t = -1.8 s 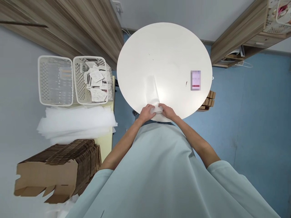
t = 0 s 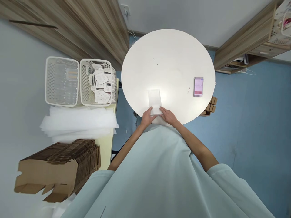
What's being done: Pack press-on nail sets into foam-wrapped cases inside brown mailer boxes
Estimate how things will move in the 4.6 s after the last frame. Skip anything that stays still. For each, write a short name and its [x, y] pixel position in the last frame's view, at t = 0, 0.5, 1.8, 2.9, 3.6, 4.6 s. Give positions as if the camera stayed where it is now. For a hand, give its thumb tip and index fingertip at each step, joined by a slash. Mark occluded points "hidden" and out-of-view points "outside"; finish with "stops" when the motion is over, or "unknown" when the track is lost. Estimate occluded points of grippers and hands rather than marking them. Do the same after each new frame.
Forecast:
white foam-wrapped nail case: [156, 105] [154, 102] [157, 107] [155, 107] [142, 106] [142, 106]
brown cardboard mailer box: [47, 177] [47, 177] [47, 177] [47, 177] [47, 177] [28, 195]
left hand: [156, 115]/[153, 106] [152, 107]/[150, 106] [155, 114]/[156, 110] [153, 112]/[150, 110] [130, 118]/[127, 113] [75, 175]/[72, 170]
right hand: [160, 115]/[159, 109] [159, 105]/[160, 106] [161, 113]/[159, 110] [158, 111]/[160, 111] [145, 108]/[149, 108] [111, 146]/[117, 142]

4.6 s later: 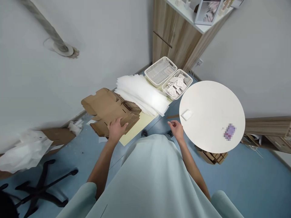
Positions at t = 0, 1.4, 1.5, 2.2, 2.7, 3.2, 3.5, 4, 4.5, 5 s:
brown cardboard mailer box: [105, 110] [100, 123] [95, 125] [196, 98] [226, 115] [211, 121] [211, 122] [209, 122] [207, 124] [207, 125]
left hand: [126, 123]/[123, 118] [115, 119]/[119, 121] [107, 116]/[113, 116] [178, 113]/[192, 114] [211, 122]/[213, 126] [197, 125]/[200, 128] [193, 125]/[195, 124] [193, 124]/[194, 123] [191, 122]/[195, 116] [194, 124]/[197, 121]
right hand: [168, 122]/[170, 122] [130, 129]/[129, 122] [129, 129]/[128, 123] [211, 110]/[205, 115] [229, 128]/[223, 131] [212, 134]/[209, 136] [217, 128]/[218, 126] [205, 126]/[212, 121] [199, 133]/[208, 124] [200, 134]/[207, 124]

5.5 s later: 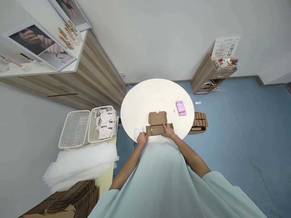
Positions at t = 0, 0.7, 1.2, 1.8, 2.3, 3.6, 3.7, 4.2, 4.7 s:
white foam-wrapped nail case: [138, 132] [138, 132] [138, 132] [138, 132] [138, 132] [140, 132] [141, 133] [156, 129] [159, 130]
left hand: [146, 135]/[146, 135] [151, 133]/[150, 134] [152, 134]/[151, 134] [152, 134]/[152, 134] [152, 133]/[152, 134] [141, 134]/[134, 132] [141, 133]/[136, 132] [155, 130]/[149, 129] [157, 132]/[154, 130]
right hand: [162, 135]/[162, 122] [161, 138]/[162, 122] [170, 130]/[171, 123] [169, 130]/[169, 131] [166, 129]/[167, 131] [169, 130]/[169, 133] [169, 130]/[169, 132] [159, 131]/[160, 128] [162, 130]/[163, 130]

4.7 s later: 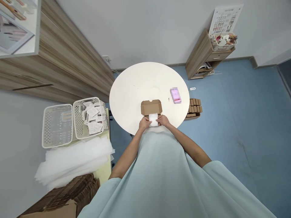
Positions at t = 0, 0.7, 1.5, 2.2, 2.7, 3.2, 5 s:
brown cardboard mailer box: [152, 114] [152, 114] [151, 113] [152, 119] [153, 120] [153, 124] [152, 123]
left hand: [151, 122]/[148, 120] [150, 121]/[149, 119] [143, 109]/[139, 106] [147, 119]/[139, 111] [146, 128]/[142, 119] [146, 134]/[146, 126] [145, 129]/[145, 127]
right hand: [156, 120]/[157, 119] [155, 123]/[154, 121] [159, 107]/[161, 103] [159, 118]/[160, 109] [162, 126]/[162, 117] [163, 130]/[161, 127] [161, 127]/[161, 130]

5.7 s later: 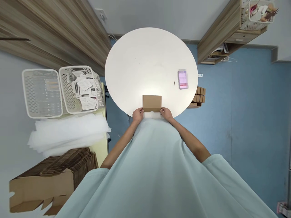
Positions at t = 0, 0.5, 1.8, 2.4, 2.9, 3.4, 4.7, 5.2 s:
brown cardboard mailer box: [152, 104] [153, 104] [155, 107] [155, 108] [160, 120] [187, 131] [217, 97] [198, 89]
left hand: [143, 111]/[143, 108] [144, 107]/[144, 108] [148, 109]/[146, 104] [148, 110]/[146, 107] [152, 122]/[152, 124] [177, 132]/[176, 131] [210, 100]/[208, 98] [193, 93]/[192, 90]
right hand: [161, 110]/[159, 109] [162, 107]/[161, 107] [162, 108]/[162, 102] [162, 107]/[163, 103] [169, 118]/[167, 114] [196, 135]/[193, 129] [222, 101]/[219, 100] [202, 93]/[201, 92]

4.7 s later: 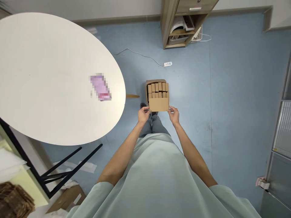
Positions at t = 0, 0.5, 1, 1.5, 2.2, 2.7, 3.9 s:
brown cardboard mailer box: [159, 105] [152, 90] [151, 87] [152, 88] [152, 88] [152, 88] hidden
left hand: [150, 111]/[150, 107] [146, 95]/[145, 92] [147, 93]/[144, 90] [149, 106]/[148, 104] [131, 120]/[133, 115] [51, 184]/[67, 166] outside
right hand: [167, 109]/[168, 106] [158, 93]/[159, 92] [156, 91]/[157, 90] [158, 105]/[159, 104] [152, 112]/[152, 108] [93, 158]/[104, 141] outside

